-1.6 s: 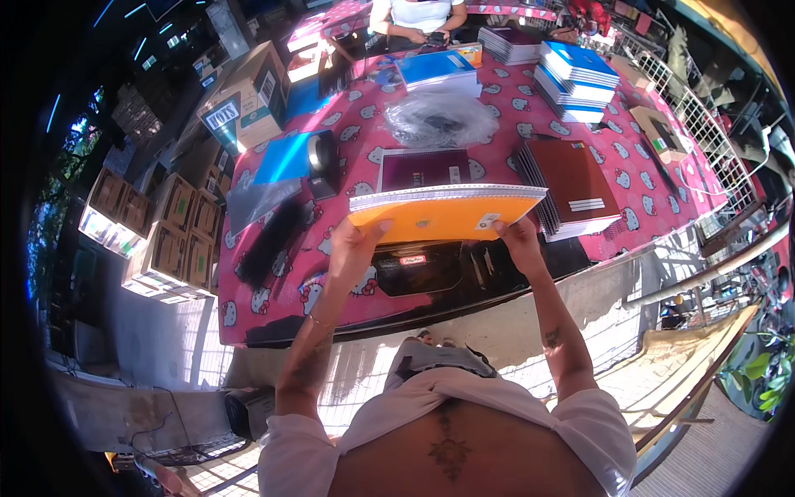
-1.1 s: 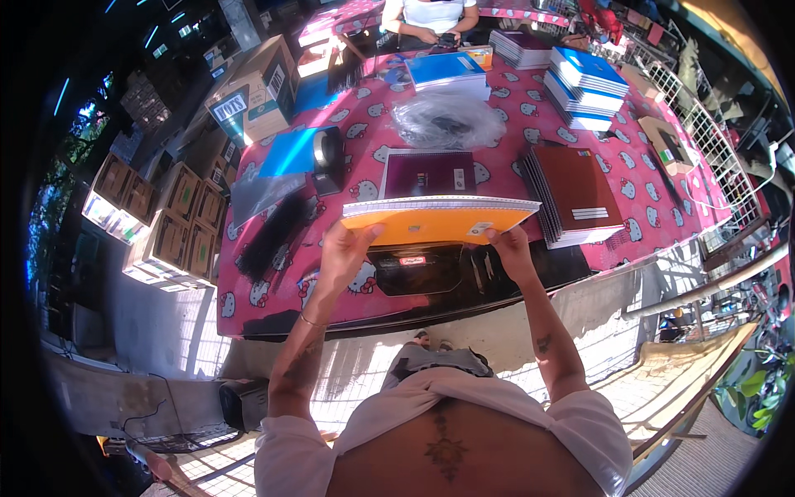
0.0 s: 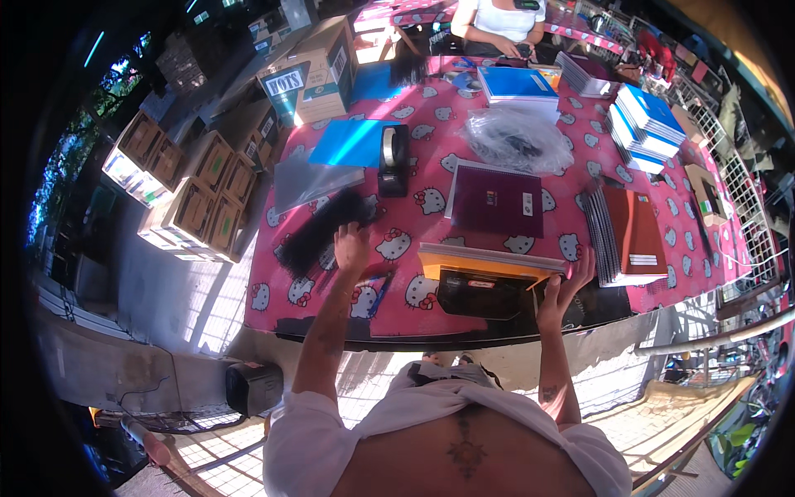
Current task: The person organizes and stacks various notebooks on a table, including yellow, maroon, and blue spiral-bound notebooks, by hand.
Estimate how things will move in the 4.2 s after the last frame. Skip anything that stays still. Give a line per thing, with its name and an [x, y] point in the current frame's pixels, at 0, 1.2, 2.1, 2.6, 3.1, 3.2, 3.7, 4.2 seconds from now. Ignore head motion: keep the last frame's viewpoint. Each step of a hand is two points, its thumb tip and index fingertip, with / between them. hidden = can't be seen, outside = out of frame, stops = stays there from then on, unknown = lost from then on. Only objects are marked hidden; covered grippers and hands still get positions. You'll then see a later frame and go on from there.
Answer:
black spiral coil: hidden [417, 241] [423, 236] [429, 239] [435, 235] [435, 232] [435, 229] [442, 229]
left hand: [364, 226]/[355, 221] [421, 249]/[421, 239] [427, 245]/[432, 229] [433, 247]/[434, 229] [440, 244]/[436, 231] [439, 243]/[436, 229] [439, 230]/[431, 202] [465, 251]/[450, 213]
right hand: [539, 269]/[575, 248] [443, 242]/[441, 235] [441, 246]/[440, 238] [449, 248]/[446, 240] [452, 248]/[446, 240] [453, 245]/[448, 237] [455, 245]/[454, 235] [477, 250]/[477, 239]

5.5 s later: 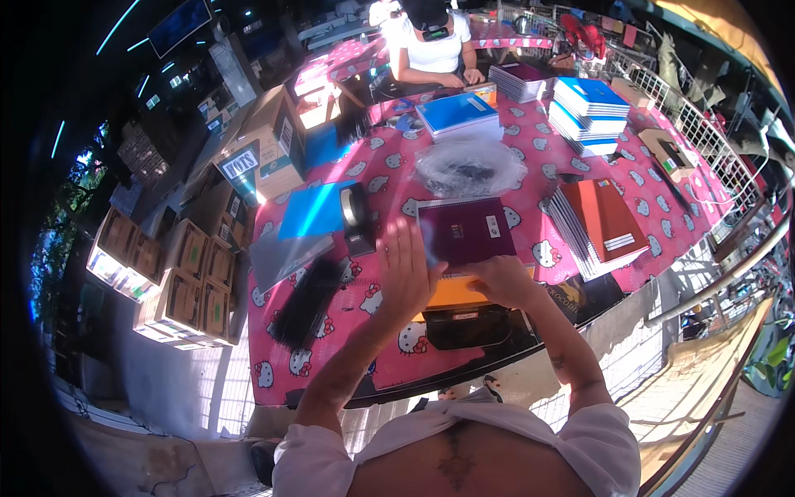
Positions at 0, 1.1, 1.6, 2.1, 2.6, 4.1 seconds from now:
yellow notebook: [467, 288] [467, 293] [463, 295] [451, 298] [463, 287] [490, 298]
black spiral coil: [435, 276] [464, 280] [456, 279] [446, 284] [464, 270] [493, 280]
left hand: [459, 332]/[442, 297] [474, 275]/[448, 239] [497, 329]/[477, 292] [501, 308]/[488, 272] [513, 334]/[500, 293] [411, 298]/[417, 287]
right hand: [469, 288]/[463, 273] [500, 296]/[491, 282] [495, 296]/[487, 281] [502, 298]/[497, 286] [502, 293]/[498, 284] [440, 276]/[445, 272]

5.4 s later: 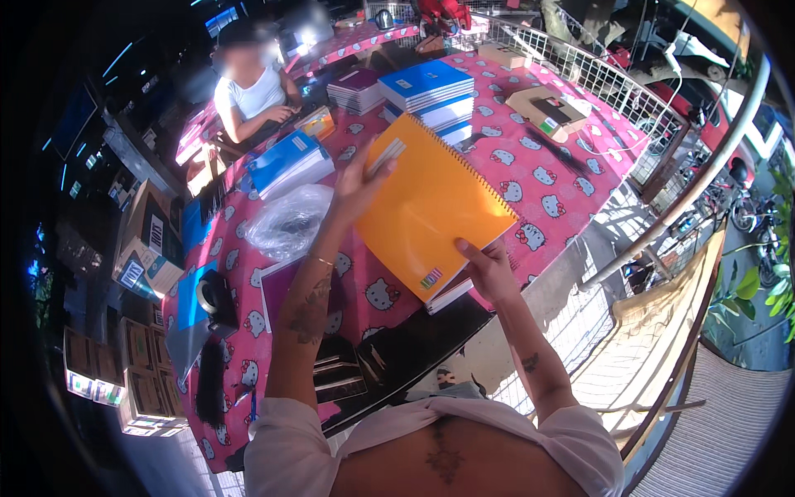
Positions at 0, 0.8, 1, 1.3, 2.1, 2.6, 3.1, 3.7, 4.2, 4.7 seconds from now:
yellow notebook: [429, 209] [449, 240] [442, 239] stops
maroon notebook: [288, 292] [288, 292] [288, 292] [288, 292] [303, 293] [299, 354] [302, 357] [321, 349] [274, 376] [289, 365]
black spiral coil: [463, 163] [484, 219] [484, 217] [484, 217] hidden hidden hidden hidden hidden hidden
black spiral coil: hidden hidden hidden hidden hidden hidden hidden hidden [207, 365] [239, 376]
left hand: [393, 160]/[371, 126] [424, 195]/[410, 210] [367, 190]/[364, 198] [281, 278]/[272, 263] [257, 299]/[255, 286] [239, 365]/[235, 349] [261, 377]/[249, 354] [243, 369]/[227, 361] [216, 364]/[210, 356] [246, 381]/[240, 371]
right hand: [464, 240]/[455, 226] [467, 259]/[465, 262] [489, 291]/[482, 293] [375, 353]/[374, 338] [359, 298]/[368, 275] [358, 349]/[359, 331] [339, 360]/[339, 330] [347, 356]/[355, 330] [263, 389]/[249, 369] [253, 367]/[248, 361]

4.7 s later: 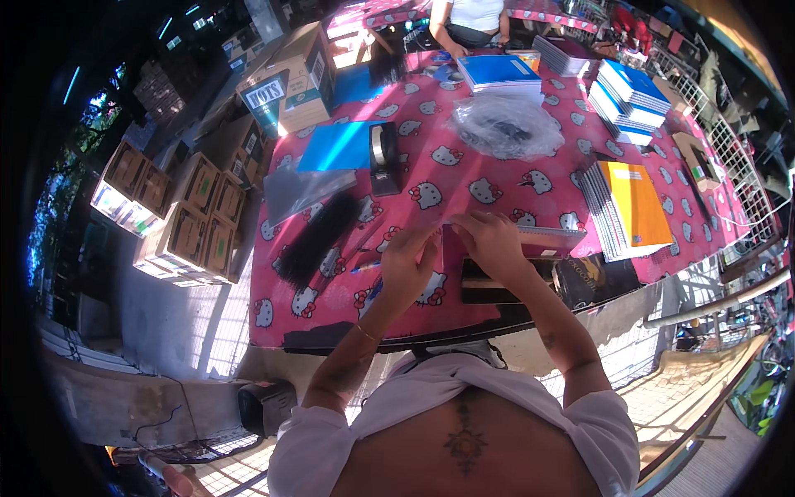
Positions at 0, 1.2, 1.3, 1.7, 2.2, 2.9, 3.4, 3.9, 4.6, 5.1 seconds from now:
maroon notebook: [522, 240] [519, 240] [523, 241] [516, 241] [514, 242] [496, 244] [492, 241] [495, 242] [516, 243] [501, 242]
black spiral coil: [429, 232] [439, 226] [444, 223] [434, 225] [440, 219] [449, 221] [453, 223] [477, 225] [502, 229] [504, 232]
left hand: [433, 242]/[436, 227] [452, 236]/[450, 222] [452, 234]/[449, 221] [466, 236]/[455, 209] [453, 232]/[450, 214] [480, 241]/[458, 197] [478, 246]/[457, 211] [498, 270]/[486, 228] [515, 250]/[509, 219] [522, 250]/[507, 208]
right hand: [459, 229]/[456, 219] [465, 236]/[457, 226] [469, 237]/[460, 226] [482, 232]/[471, 223] [482, 229]/[475, 221] [511, 240]/[510, 226] [507, 240]/[503, 227] [511, 239]/[512, 229] [552, 254]/[557, 216] [540, 249]/[533, 234]

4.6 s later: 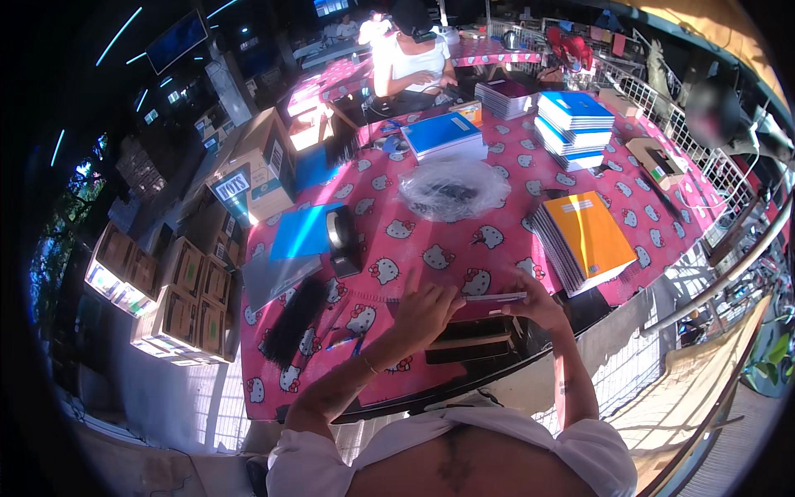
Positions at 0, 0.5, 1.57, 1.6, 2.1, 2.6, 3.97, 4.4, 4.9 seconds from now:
maroon notebook: [467, 303] [454, 305] [439, 304] [435, 304] [478, 290] [454, 297] [467, 290] [571, 203] [567, 242]
black slotted notebook holder: [468, 340] [468, 340] [468, 340] [468, 340] [472, 330] [448, 334] [415, 272] stops
black spiral coil: [445, 297] [450, 298] [447, 290] [445, 289] [486, 283] [450, 284] [470, 283] [527, 206] [540, 246]
left hand: [460, 314]/[450, 286] [469, 311]/[446, 276] [509, 321]/[496, 280] [509, 312]/[494, 269] [378, 349]/[358, 331] [349, 339]/[349, 336] [422, 297]/[416, 276] [560, 209]/[544, 188] [555, 240]/[530, 233]
right hand: [499, 308]/[496, 273] [488, 306]/[480, 293] [482, 308]/[475, 291] [482, 309]/[474, 293] [499, 338]/[507, 315] [429, 343]/[419, 322] [517, 260]/[523, 236] [637, 215]/[625, 215] [609, 232]/[604, 221]

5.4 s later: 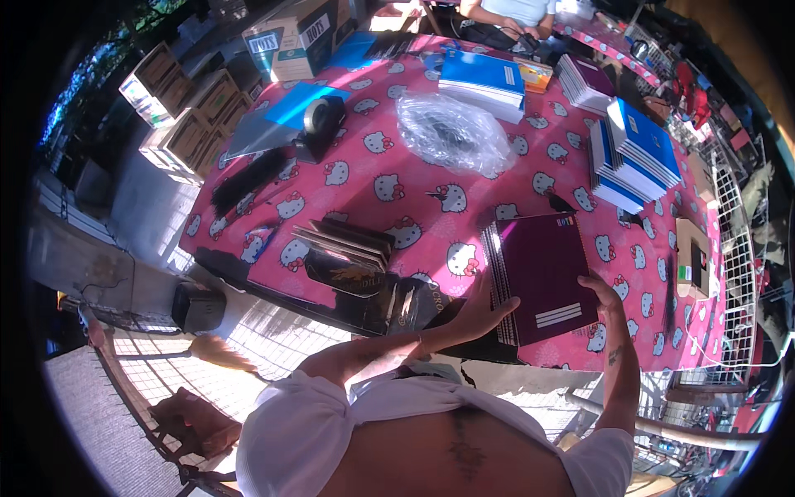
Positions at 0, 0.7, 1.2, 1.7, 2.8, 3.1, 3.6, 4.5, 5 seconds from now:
maroon notebook: [544, 276] [523, 289] [531, 288] stops
stack of spiral notebooks: [532, 281] [508, 294] [497, 296] [505, 299] stops
blue-handled cutting pliers: [263, 242] [263, 242] [315, 238] [431, 281] [430, 277] [432, 280] [431, 271] [432, 283] [429, 279]
black spiral coil: [503, 283] [481, 306] [480, 301] stops
left hand: [508, 301]/[478, 260] [288, 212]/[270, 192] [316, 231]/[325, 232] [445, 270]/[450, 283] [449, 266]/[454, 280] [450, 265]/[456, 278] [451, 265]/[453, 279] [449, 270]/[450, 283] [445, 270]/[447, 283]
right hand: [576, 277]/[570, 262] [558, 287]/[550, 264] [464, 254]/[475, 219] [453, 234]/[454, 219] [458, 233]/[462, 229] [453, 234]/[455, 228] [455, 235]/[459, 228] [451, 227]/[453, 225] [451, 238]/[453, 235]

